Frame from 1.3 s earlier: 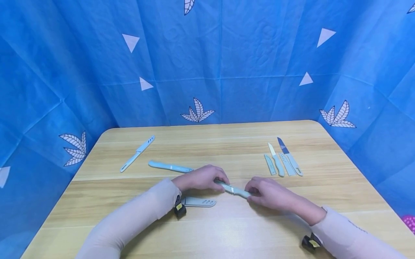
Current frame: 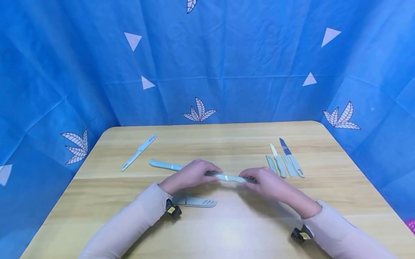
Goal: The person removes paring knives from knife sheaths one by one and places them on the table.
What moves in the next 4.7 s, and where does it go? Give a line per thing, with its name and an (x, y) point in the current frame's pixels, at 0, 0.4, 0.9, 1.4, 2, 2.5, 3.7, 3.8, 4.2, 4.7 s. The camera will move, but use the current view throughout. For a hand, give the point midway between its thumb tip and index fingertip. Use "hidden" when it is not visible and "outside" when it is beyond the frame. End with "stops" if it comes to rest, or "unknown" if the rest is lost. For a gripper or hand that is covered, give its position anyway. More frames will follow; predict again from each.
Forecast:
mint paring knife with cream blade: (229, 178) (228, 174) (226, 175) (225, 176) (226, 175) (226, 173) (221, 171) (220, 171) stops
small mint knife sheath: (217, 176) (216, 172) (215, 172) (214, 172) (214, 170) (213, 167) (210, 165) (209, 165) (208, 167) (208, 169)
left hand: (218, 177) (217, 174) (217, 173) (215, 174) (215, 171) (211, 164) (204, 158) stops
right hand: (238, 182) (237, 179) (234, 179) (228, 180) (228, 180) (228, 177) (222, 175) (221, 176) (220, 177) (219, 178)

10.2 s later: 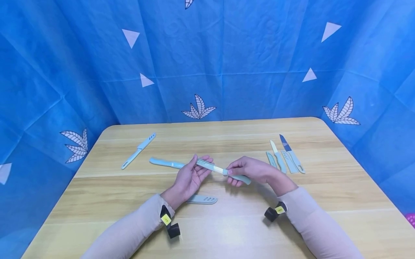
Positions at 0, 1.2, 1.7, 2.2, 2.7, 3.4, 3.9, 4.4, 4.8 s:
mint paring knife with cream blade: (225, 172) (228, 172) (231, 170) (232, 169) (234, 164) (237, 159) (241, 154) (244, 152) (247, 149)
small mint knife sheath: (205, 165) (203, 163) (201, 161) (200, 159) (200, 158) (202, 155) (205, 154) (207, 153) (210, 151)
left hand: (198, 156) (196, 155) (193, 153) (193, 151) (192, 150) (195, 148) (197, 146) (200, 145) (203, 142)
right hand: (224, 175) (228, 175) (230, 174) (231, 173) (234, 169) (237, 162) (241, 159) (243, 156) (245, 153)

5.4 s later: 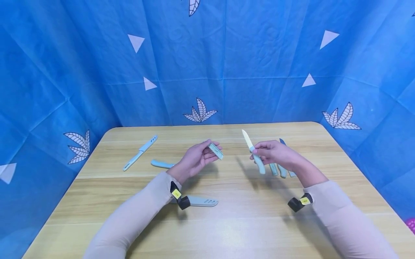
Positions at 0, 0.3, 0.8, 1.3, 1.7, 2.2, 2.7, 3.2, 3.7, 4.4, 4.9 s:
mint paring knife with cream blade: (252, 149) (254, 147) (256, 146) (258, 145) (259, 145) (261, 146) (262, 149) (261, 150) (260, 152) (259, 155) (260, 157)
small mint knife sheath: (216, 151) (220, 150) (227, 148) (234, 150) (238, 150) (243, 151) (246, 154) (249, 157) (252, 159) (253, 163) (255, 165)
left hand: (211, 142) (216, 141) (223, 139) (231, 141) (236, 141) (240, 143) (244, 148) (247, 150) (248, 150) (251, 155) (252, 156)
right hand: (250, 153) (252, 151) (254, 150) (256, 149) (257, 149) (259, 150) (260, 151) (259, 152) (257, 152) (257, 155) (257, 158)

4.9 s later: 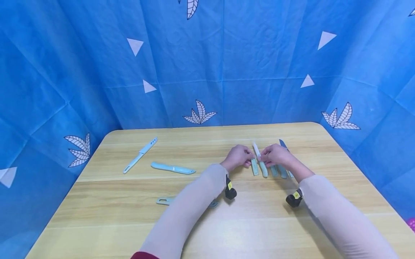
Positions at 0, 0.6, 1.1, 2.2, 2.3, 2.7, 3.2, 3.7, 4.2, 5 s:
left hand: (252, 157) (251, 159) (251, 159) (250, 155) (249, 155) (247, 156) (239, 158) (233, 160) (223, 162) (211, 182)
right hand: (257, 158) (258, 161) (258, 161) (261, 156) (261, 155) (258, 153) (253, 154) (247, 157) (237, 163) (225, 178)

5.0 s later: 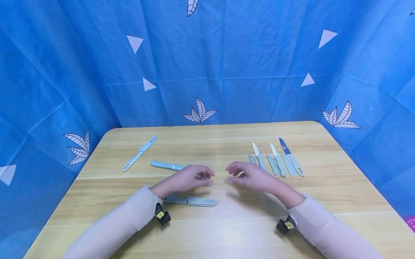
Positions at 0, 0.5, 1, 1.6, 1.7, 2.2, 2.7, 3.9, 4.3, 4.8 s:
sheathed mint knife with loop handle: (188, 201) (188, 201) (196, 202) (197, 197) (197, 195) (187, 187) (192, 183) (201, 177) (204, 177) (207, 177)
left hand: (211, 180) (207, 196) (201, 204) (199, 201) (199, 199) (200, 181) (199, 165) (194, 157) (194, 158) (192, 160)
right hand: (225, 176) (221, 181) (221, 179) (220, 179) (219, 179) (216, 179) (209, 185) (201, 185) (205, 183) (208, 182)

